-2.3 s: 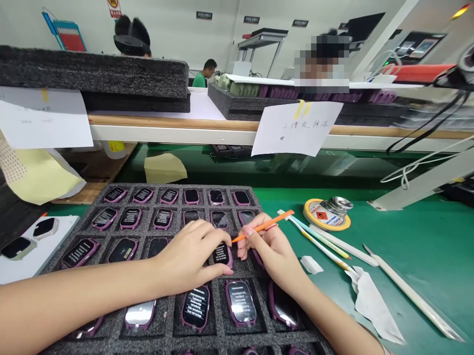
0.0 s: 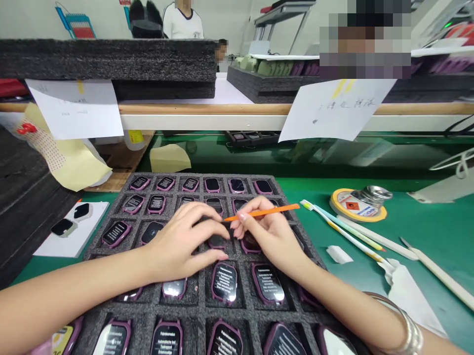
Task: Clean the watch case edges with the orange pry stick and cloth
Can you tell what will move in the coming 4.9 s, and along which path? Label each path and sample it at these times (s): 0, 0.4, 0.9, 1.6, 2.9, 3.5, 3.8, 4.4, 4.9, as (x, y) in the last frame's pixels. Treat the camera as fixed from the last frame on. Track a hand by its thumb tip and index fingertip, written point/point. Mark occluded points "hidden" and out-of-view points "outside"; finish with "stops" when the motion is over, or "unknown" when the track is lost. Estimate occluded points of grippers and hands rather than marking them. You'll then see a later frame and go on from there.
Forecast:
orange pry stick: (261, 212) (275, 246) (267, 261) (306, 246) (341, 260) (319, 265) (323, 268) (321, 264) (319, 263)
purple smartwatch case: (224, 282) (215, 287) (214, 279) (219, 284) hidden hidden hidden hidden (225, 283)
purple smartwatch case: (268, 284) (268, 284) (268, 284) (268, 284) (267, 283) (262, 286) (263, 287) (276, 296) (292, 297)
left hand: (227, 260)/(226, 243) (226, 306)/(226, 285) (221, 302)/(220, 270) (233, 307)/(231, 280) (260, 290)/(275, 261) (271, 312)/(273, 277) (275, 317)/(276, 277) (278, 280)/(279, 285) (266, 280)/(269, 292)
right hand: (238, 210)/(243, 216) (244, 244)/(252, 250) (239, 264)/(246, 272) (276, 238)/(274, 250) (329, 261)/(309, 259) (290, 264)/(298, 278) stops

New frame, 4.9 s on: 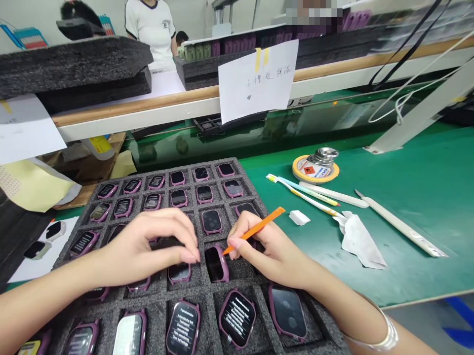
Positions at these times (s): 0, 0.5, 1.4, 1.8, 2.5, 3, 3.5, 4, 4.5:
orange pry stick: (253, 231) (254, 229) (355, 235) (314, 228) (315, 231) (394, 280) (375, 308) (367, 305) outside
purple smartwatch case: hidden hidden (260, 257) (256, 248) stops
purple smartwatch case: (287, 312) (287, 312) (287, 312) (287, 312) (291, 302) (280, 313) (279, 307) (284, 313) (284, 313)
purple smartwatch case: (237, 317) (237, 317) (237, 317) (237, 317) hidden hidden hidden (238, 318) (226, 320)
left hand: (199, 256)/(202, 266) (222, 249)/(222, 258) (277, 275)/(271, 253) (267, 272)/(263, 241) outside/(306, 318) outside/(296, 318) (292, 347)/(287, 295) outside/(249, 337) outside/(241, 333)
right hand: (229, 239)/(237, 249) (230, 238)/(237, 249) (317, 223)/(305, 230) (287, 222)/(282, 234) (290, 225)/(289, 239) (341, 260)/(327, 274) (327, 287)/(317, 305) (320, 283)/(318, 305) (308, 331)/(290, 345)

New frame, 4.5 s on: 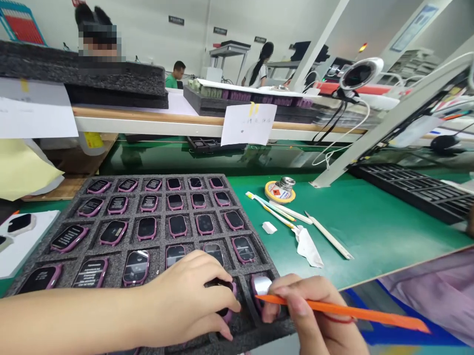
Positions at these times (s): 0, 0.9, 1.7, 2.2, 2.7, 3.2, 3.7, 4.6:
orange pry stick: (342, 311) (285, 293) (242, 316) (238, 307) (240, 325) (313, 181) (308, 178) (300, 300)
purple smartwatch case: hidden hidden (177, 312) (177, 314) (179, 313) hidden hidden (183, 336)
left hand: (236, 338)/(235, 310) (235, 345)/(230, 288) (174, 336)/(184, 320) (177, 342)/(185, 316) (183, 353)/(195, 291) (234, 334)/(237, 296) (228, 331)/(246, 309) (236, 346)/(238, 289)
right hand: (288, 286)/(276, 300) (251, 283)/(248, 299) (207, 311)/(207, 317) (204, 301)/(202, 309) (211, 313)/(211, 326) (302, 182)/(299, 186) (298, 172)/(295, 174) (270, 290)/(265, 302)

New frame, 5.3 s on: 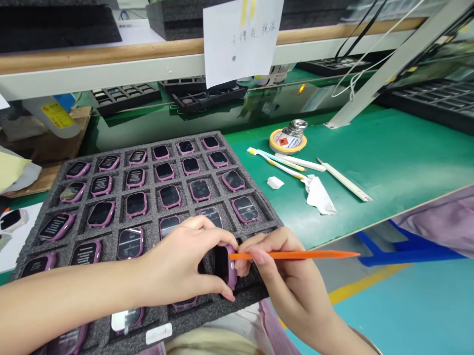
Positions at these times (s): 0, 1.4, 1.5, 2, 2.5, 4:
orange pry stick: (294, 255) (261, 221) (263, 221) (265, 222) (275, 233) (282, 237)
right hand: (255, 245)/(254, 261) (239, 231)/(243, 249) (240, 230)/(244, 248) (242, 235)/(250, 254) (243, 245)/(245, 257) (242, 245)/(247, 255)

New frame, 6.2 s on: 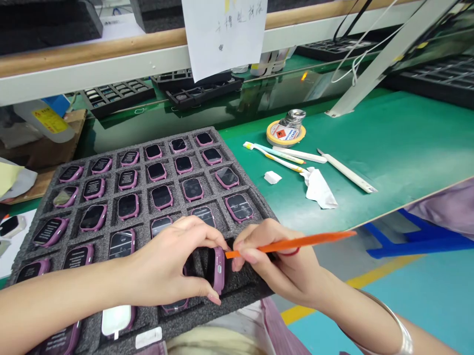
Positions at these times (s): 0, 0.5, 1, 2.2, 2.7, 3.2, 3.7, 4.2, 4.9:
orange pry stick: (290, 244) (297, 291) (297, 273) (290, 266) (295, 291) (278, 170) (252, 183) stops
small white wad: (272, 177) (272, 177) (272, 177) (272, 177) (272, 177) (272, 177) (267, 171) (209, 242) (212, 264)
left hand: (222, 302)/(223, 253) (222, 301)/(222, 252) (220, 302)/(220, 253) (219, 301)/(219, 254) (223, 300)/(222, 254) (216, 294)/(227, 248) (220, 299)/(233, 242) (222, 296)/(230, 234) (225, 297)/(230, 239)
right hand: (242, 250)/(246, 258) (232, 266)/(240, 283) (239, 266)/(243, 283) (233, 264)/(243, 277) (229, 266)/(237, 285) (273, 182)/(289, 202) (264, 174)/(265, 170) (223, 246)/(221, 259) (226, 244)/(226, 264)

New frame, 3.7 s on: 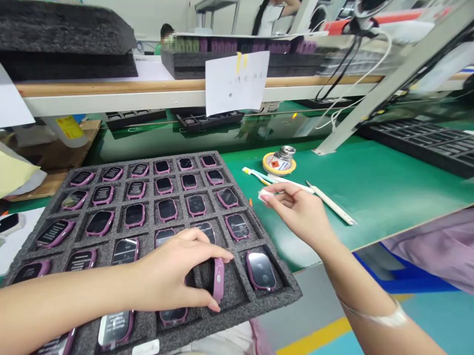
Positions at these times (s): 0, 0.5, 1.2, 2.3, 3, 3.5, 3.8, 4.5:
small white wad: (264, 195) (212, 252) (214, 271) (223, 269) (218, 263) (217, 264) (215, 258) (259, 210)
left hand: (218, 312)/(233, 257) (221, 309)/(230, 249) (223, 310)/(230, 254) (221, 298)/(235, 242) (223, 301)/(237, 242) (223, 299)/(236, 241) (225, 304)/(236, 248) (218, 298)/(242, 247)
right hand: (262, 198)/(263, 194) (225, 258)/(223, 270) (228, 257)/(227, 276) (231, 264)/(228, 275) (226, 259)/(218, 271) (229, 263)/(225, 280) (224, 253)/(221, 263) (278, 195)/(275, 192)

